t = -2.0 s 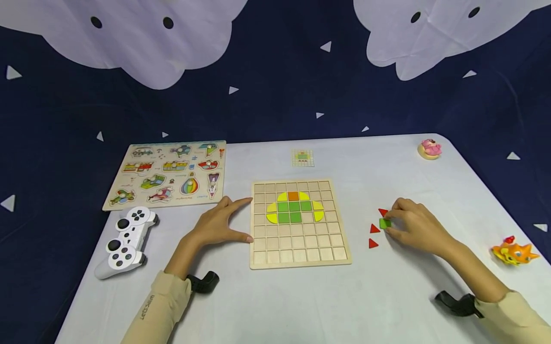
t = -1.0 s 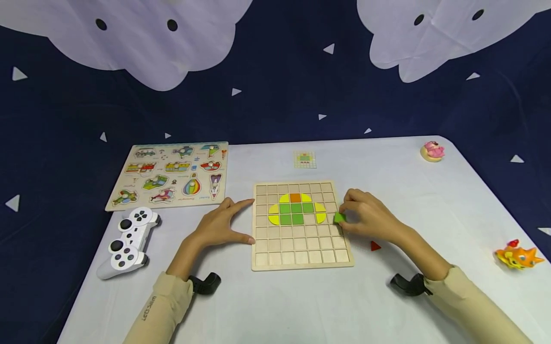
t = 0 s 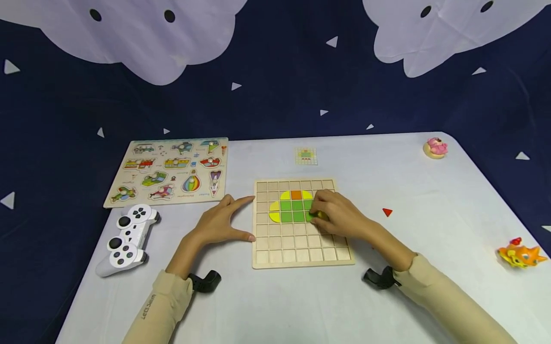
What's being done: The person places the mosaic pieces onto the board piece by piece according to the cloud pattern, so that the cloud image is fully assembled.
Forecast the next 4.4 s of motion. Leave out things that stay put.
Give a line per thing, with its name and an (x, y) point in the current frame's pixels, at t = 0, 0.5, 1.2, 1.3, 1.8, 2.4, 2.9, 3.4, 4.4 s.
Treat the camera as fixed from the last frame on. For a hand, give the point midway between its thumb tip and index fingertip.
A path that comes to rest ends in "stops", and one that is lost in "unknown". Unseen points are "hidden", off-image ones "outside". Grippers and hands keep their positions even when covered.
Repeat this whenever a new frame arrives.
red triangle mosaic tile: (377, 246) (377, 246) (377, 246) (377, 246) (376, 243) (359, 237) (326, 231) (298, 233) (288, 231)
right hand: (312, 219) (312, 218) (368, 235) (373, 239) (378, 245) (363, 239) (328, 234) (300, 234) (288, 233)

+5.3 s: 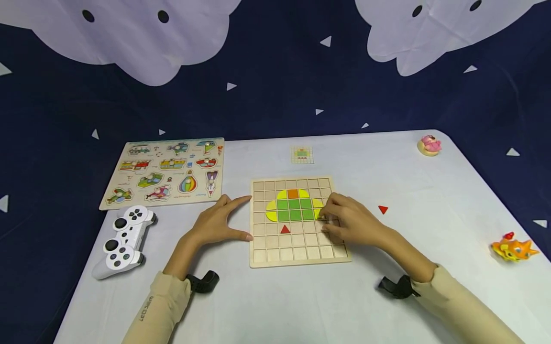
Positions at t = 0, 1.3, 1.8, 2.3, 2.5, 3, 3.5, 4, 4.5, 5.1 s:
red triangle mosaic tile: hidden (374, 227) (365, 225) (334, 226) (320, 228) (304, 229) (296, 229) stops
right hand: (323, 225) (374, 230) (368, 228) (336, 229) (322, 231) (306, 231) (298, 230) (297, 231) (298, 233) (314, 222)

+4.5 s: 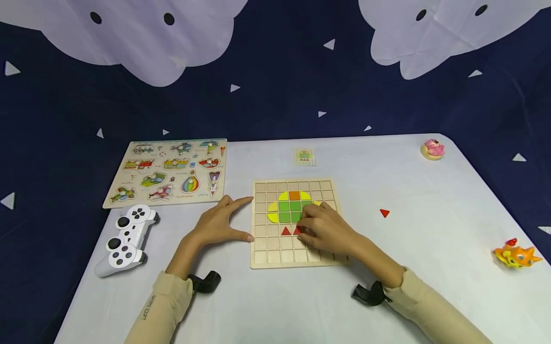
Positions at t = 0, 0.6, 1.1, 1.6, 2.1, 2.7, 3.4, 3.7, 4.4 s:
red triangle mosaic tile: (384, 212) (384, 212) (384, 212) (385, 213) (384, 214) (382, 214) (370, 214) (349, 217) (311, 229)
right hand: (299, 234) (315, 224) (370, 211) (388, 215) (389, 217) (385, 216) (374, 216) (353, 218) (314, 230)

